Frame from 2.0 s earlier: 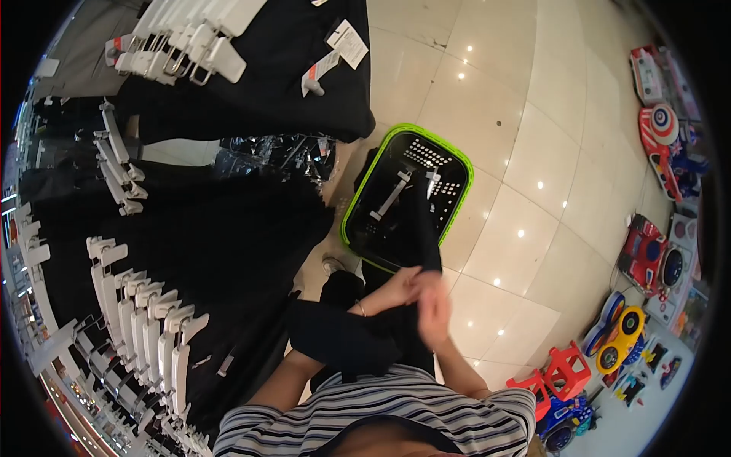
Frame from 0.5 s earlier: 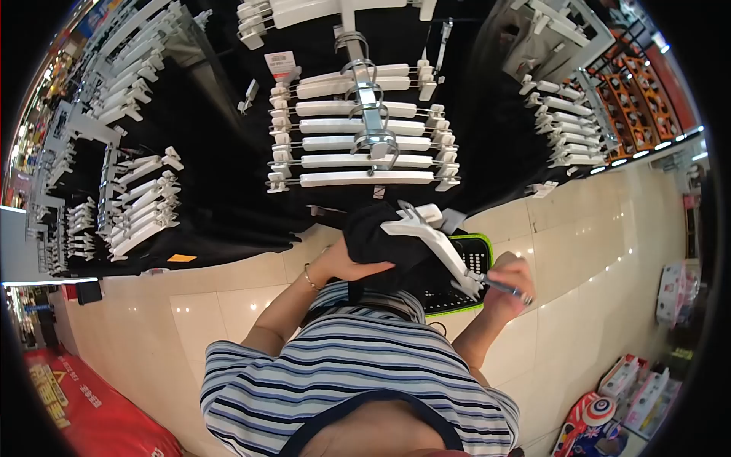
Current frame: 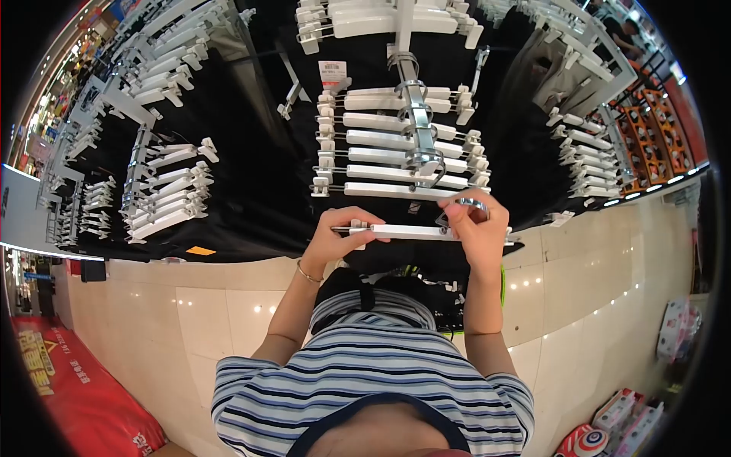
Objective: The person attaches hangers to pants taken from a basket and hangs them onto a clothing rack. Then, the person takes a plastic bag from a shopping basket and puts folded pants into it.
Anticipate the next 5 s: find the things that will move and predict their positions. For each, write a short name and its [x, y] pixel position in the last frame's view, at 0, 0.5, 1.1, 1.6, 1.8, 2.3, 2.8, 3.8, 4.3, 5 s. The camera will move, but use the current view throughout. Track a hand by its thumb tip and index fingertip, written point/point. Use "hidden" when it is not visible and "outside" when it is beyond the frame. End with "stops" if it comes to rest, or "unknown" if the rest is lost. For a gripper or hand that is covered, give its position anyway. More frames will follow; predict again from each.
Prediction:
black pants on white clip hanger: [405, 254] [366, 263] [387, 254] [398, 229] [367, 207] [355, 206] [381, 198] [377, 211] [425, 198] [348, 172]
left hand: [374, 238]/[380, 224] [381, 258]/[391, 251] [437, 183]/[451, 197] [406, 164]/[429, 177] [353, 222]/[373, 193] [331, 189]/[328, 176] [335, 191]/[329, 186] [326, 200]/[325, 197] [338, 197]/[339, 204] [359, 214]/[359, 219]
right hand: [444, 210]/[445, 207] [443, 297]/[426, 269] [496, 292]/[481, 288] [479, 195]/[470, 197] [448, 163]/[446, 163] [435, 169]/[435, 157] [467, 193]/[475, 187] [458, 211]/[464, 202] [443, 215]/[445, 216] [435, 288]/[440, 289]

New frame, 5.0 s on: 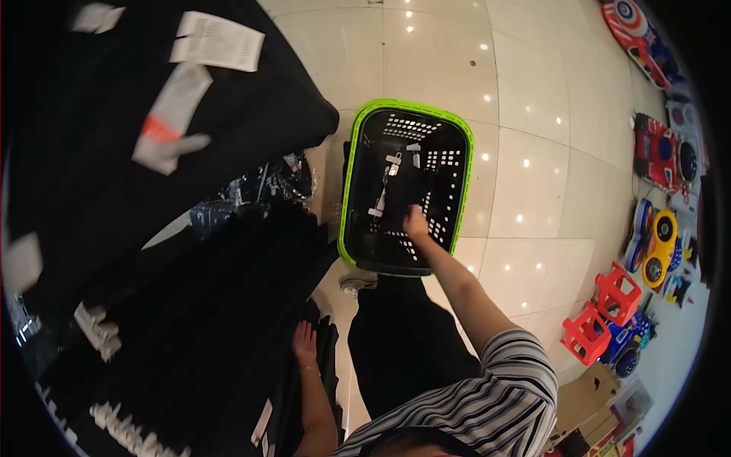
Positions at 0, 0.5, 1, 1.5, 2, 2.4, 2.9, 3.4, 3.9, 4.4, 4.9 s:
black pants on white clip hanger: [246, 383] [252, 371] [263, 425] stops
black pants on white clip hanger: [413, 194] [409, 196] [401, 307] [445, 314] [425, 428] [444, 444] outside outside outside outside outside
left hand: [293, 333]/[299, 324] [308, 307]/[318, 303] [379, 289]/[399, 289] [465, 374]/[465, 370] outside outside outside outside outside outside outside
right hand: [406, 219]/[409, 209] [413, 196]/[417, 191] [406, 369]/[403, 375] [458, 311]/[447, 313] [432, 243]/[415, 241] [461, 384]/[470, 357] outside outside/[350, 425] outside outside [285, 430]/[282, 417]

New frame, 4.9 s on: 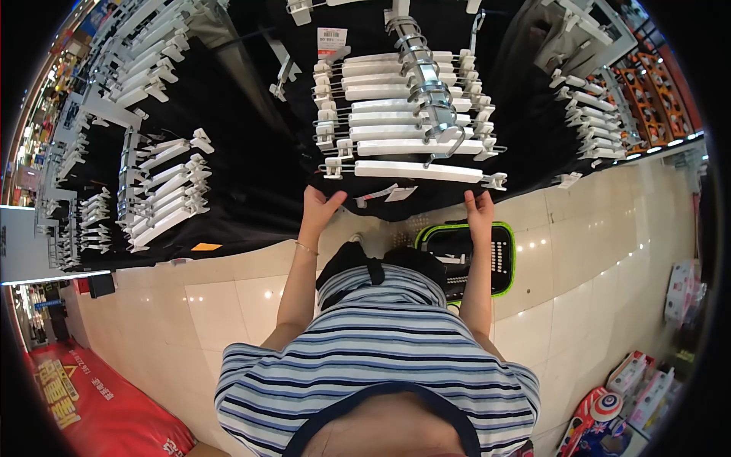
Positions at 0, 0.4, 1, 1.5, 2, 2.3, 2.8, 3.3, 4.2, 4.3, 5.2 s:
black pants on white clip hanger: [400, 201] [381, 200] [386, 205] [408, 207] [345, 225] [323, 167] [355, 177] stops
dark navy pants on white clip hanger: [470, 231] [470, 231] [470, 231] [470, 231] [470, 231] [470, 231] [464, 228] [504, 228] [506, 282] [509, 285] [495, 260]
left hand: [343, 190]/[336, 174] [346, 186]/[343, 178] [363, 214]/[356, 198] [368, 214]/[358, 207] [330, 225]/[325, 228] [346, 190]/[348, 195] [379, 203]/[378, 209] [417, 229]/[412, 238] [478, 296]/[485, 294] [476, 300]/[488, 294] [473, 300]/[480, 233]
right hand: [466, 191]/[468, 190] [448, 197]/[451, 200] [428, 217]/[429, 216] [429, 220]/[432, 221] [399, 245]/[400, 245] [435, 239]/[435, 238] [446, 227]/[456, 225] [476, 237]/[478, 233] [494, 296]/[488, 285] [502, 289]/[497, 277] [457, 298]/[464, 265]

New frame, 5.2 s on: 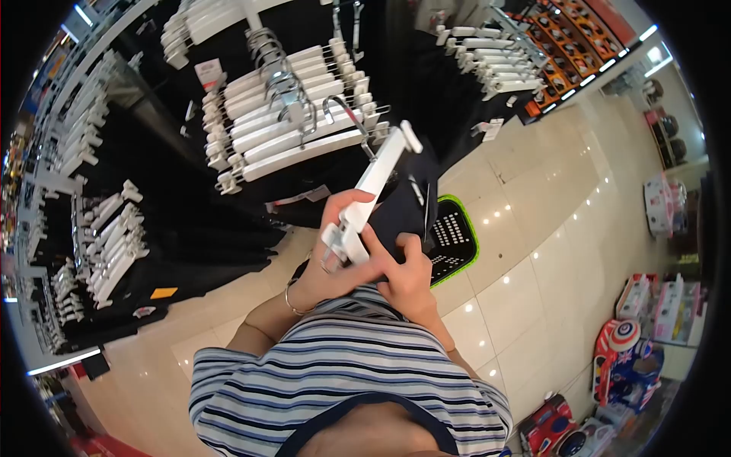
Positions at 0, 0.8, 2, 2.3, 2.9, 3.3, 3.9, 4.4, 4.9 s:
black pants on white clip hanger: [306, 189] [306, 189] [306, 189] [306, 189] [306, 189] [306, 189] [318, 165] [301, 172] [308, 177]
dark navy pants on white clip hanger: [394, 217] [348, 269] [319, 201] [317, 189] [315, 210] [318, 220] [311, 239] [285, 252] [286, 263]
left hand: [382, 267]/[364, 193] [277, 293]/[298, 235] [268, 174]/[268, 165] [266, 163]/[267, 158] [268, 188]/[270, 177] [266, 201]/[266, 193] [251, 211]/[252, 196] [238, 208]/[241, 192] [252, 208]/[254, 192]
right hand: [382, 272]/[367, 233] [428, 214]/[442, 187] [398, 136]/[409, 124] [395, 121]/[409, 108] [400, 164]/[414, 152] [401, 184]/[407, 164] [337, 191]/[338, 169] [317, 179]/[319, 168] [335, 174]/[330, 148]

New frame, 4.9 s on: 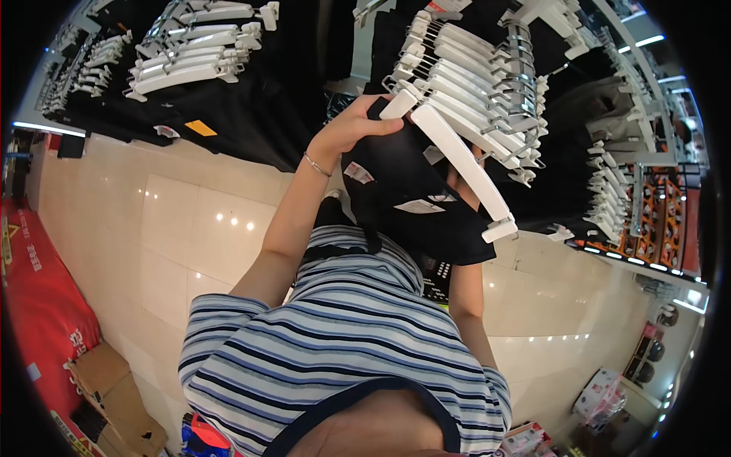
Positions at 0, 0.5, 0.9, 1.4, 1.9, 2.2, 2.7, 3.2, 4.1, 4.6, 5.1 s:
black pants on white clip hanger: [468, 146] [471, 159] [485, 147] [498, 137] [482, 111] [502, 124] [506, 136] [476, 128] [456, 133] [434, 144] [452, 146]
dark navy pants on white clip hanger: [411, 197] [415, 206] [422, 200] [433, 187] [426, 162] [433, 160] [427, 161] [419, 170] [429, 172] [410, 165] [427, 164]
left hand: [402, 124]/[408, 113] [405, 133]/[412, 124] [403, 129]/[409, 120] [403, 127]/[400, 114] [368, 96]/[366, 102] [372, 68]/[381, 80] [394, 97]/[402, 94] [429, 100]/[434, 101] [423, 98]/[435, 117] [423, 97]/[436, 106] [440, 91]/[447, 96]
right hand: [459, 158]/[476, 138] [470, 173]/[473, 176] [486, 170]/[493, 168] [515, 171]/[514, 159] [465, 143]/[488, 137] [476, 145]/[503, 153] [473, 138]/[497, 141] [465, 148]/[491, 147] [493, 149]/[495, 146] [498, 154]/[490, 131] [509, 137]/[505, 119]

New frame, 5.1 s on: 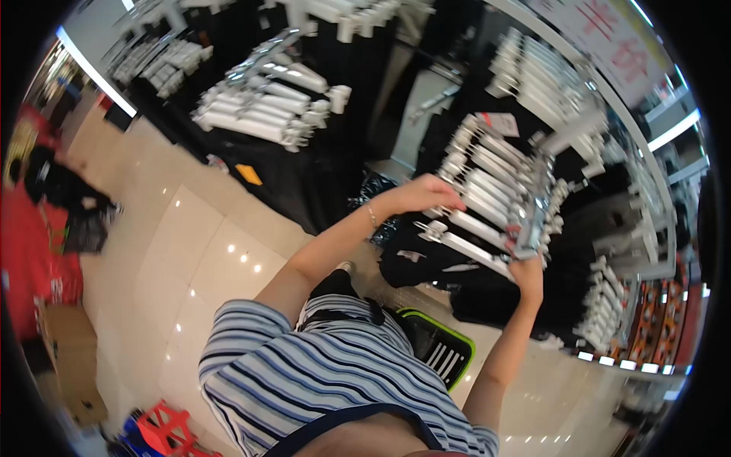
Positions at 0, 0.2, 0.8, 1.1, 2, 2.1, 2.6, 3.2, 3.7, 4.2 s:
black pants on white clip hanger: hidden hidden [508, 217] [507, 207] [503, 188] [504, 189] [496, 179] [527, 297] [499, 367] [527, 405]
black pants on white clip hanger: [457, 251] [456, 247] [485, 207] stops
dark navy pants on white clip hanger: [434, 263] [441, 260] [450, 242] stops
left hand: [455, 199]/[460, 204] [455, 170]/[458, 180] [460, 188]/[458, 179] [463, 188]/[463, 176] [463, 181]/[464, 165] [464, 180]/[464, 165] [453, 164]/[450, 156] [449, 156]/[444, 146] [448, 160]/[449, 148] [464, 169]/[463, 161]
right hand: [511, 244]/[510, 227] [503, 221]/[506, 207] [517, 227]/[521, 211] [513, 198]/[518, 198] [505, 180]/[516, 178] [505, 184]/[515, 183] [501, 179]/[508, 177] [553, 298]/[558, 302] [506, 415]/[509, 419] outside

